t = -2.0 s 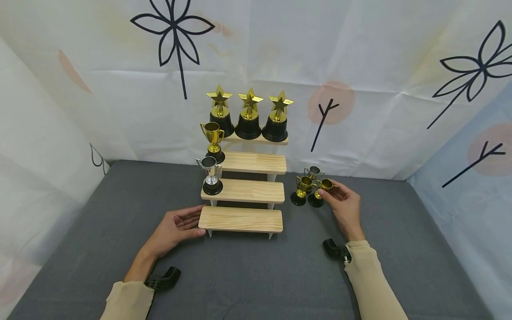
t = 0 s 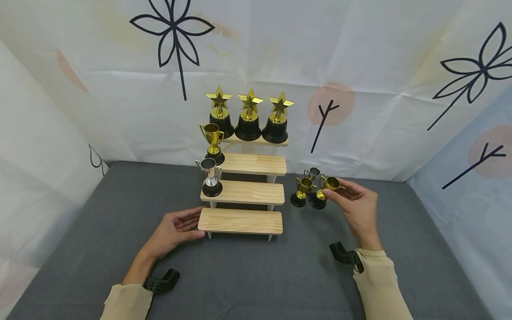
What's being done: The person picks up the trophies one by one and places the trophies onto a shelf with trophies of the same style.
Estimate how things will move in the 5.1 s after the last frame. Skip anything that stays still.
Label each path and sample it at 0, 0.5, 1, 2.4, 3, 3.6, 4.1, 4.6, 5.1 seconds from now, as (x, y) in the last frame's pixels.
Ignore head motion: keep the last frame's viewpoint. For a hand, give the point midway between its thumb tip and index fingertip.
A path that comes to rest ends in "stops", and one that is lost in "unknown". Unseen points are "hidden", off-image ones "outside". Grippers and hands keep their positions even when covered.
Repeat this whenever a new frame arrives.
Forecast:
small gold cup trophy: (324, 192) (317, 194) (313, 195) (299, 185) (281, 176) (268, 166) (261, 159) (255, 154) (251, 153)
right hand: (329, 186) (322, 188) (318, 191) (303, 179) (284, 170) (268, 158) (261, 149) (254, 143) (249, 142)

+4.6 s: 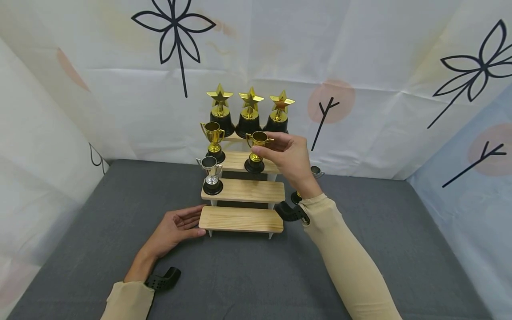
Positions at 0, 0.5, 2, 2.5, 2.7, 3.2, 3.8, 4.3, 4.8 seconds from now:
right hand: (255, 142) (250, 140) (247, 134) (247, 135) (249, 135) (259, 138) (281, 146) (293, 158) (305, 171)

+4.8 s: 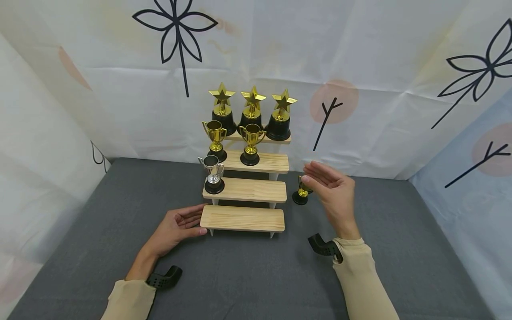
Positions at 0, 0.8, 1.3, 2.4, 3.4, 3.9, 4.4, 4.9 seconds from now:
small gold cup trophy: (303, 190) (303, 190) (303, 190) (303, 189) (303, 187) (309, 181) (312, 179) (313, 178)
right hand: (307, 171) (316, 174) (313, 177) (307, 181) (307, 180) (313, 174) (317, 172) (318, 173)

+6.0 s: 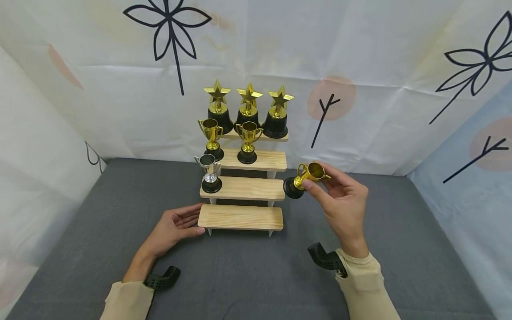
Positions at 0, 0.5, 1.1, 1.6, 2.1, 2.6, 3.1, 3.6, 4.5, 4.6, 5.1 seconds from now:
small gold cup trophy: (302, 180) (301, 172) (293, 156) (288, 150) (283, 149) (280, 148) stops
right hand: (310, 174) (309, 163) (298, 146) (290, 138) (284, 136) (280, 135) (278, 134) (277, 134) (285, 140) (287, 142) (300, 155)

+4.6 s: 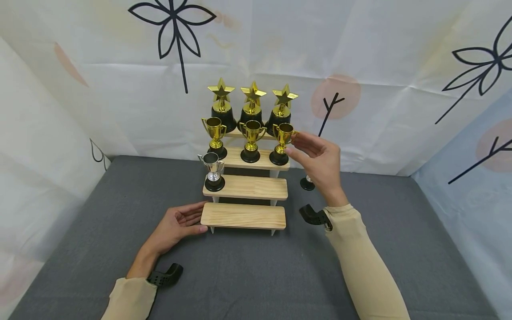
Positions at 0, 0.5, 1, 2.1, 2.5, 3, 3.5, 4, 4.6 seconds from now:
right hand: (290, 141) (304, 154) (313, 161) (325, 165) (321, 167) stops

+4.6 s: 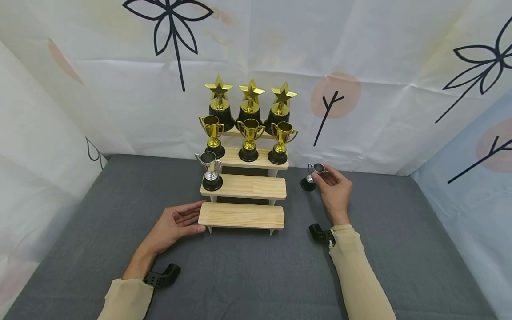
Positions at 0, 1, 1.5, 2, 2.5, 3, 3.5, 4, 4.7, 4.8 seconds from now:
small silver cup trophy: (312, 176) (313, 172) (316, 169) (320, 167) (312, 170) (299, 173) (288, 177) (274, 179) (253, 176) (251, 176)
right hand: (318, 169) (319, 164) (323, 158) (329, 156) (322, 159) (307, 164) (295, 169) (279, 171) (256, 166) (254, 165)

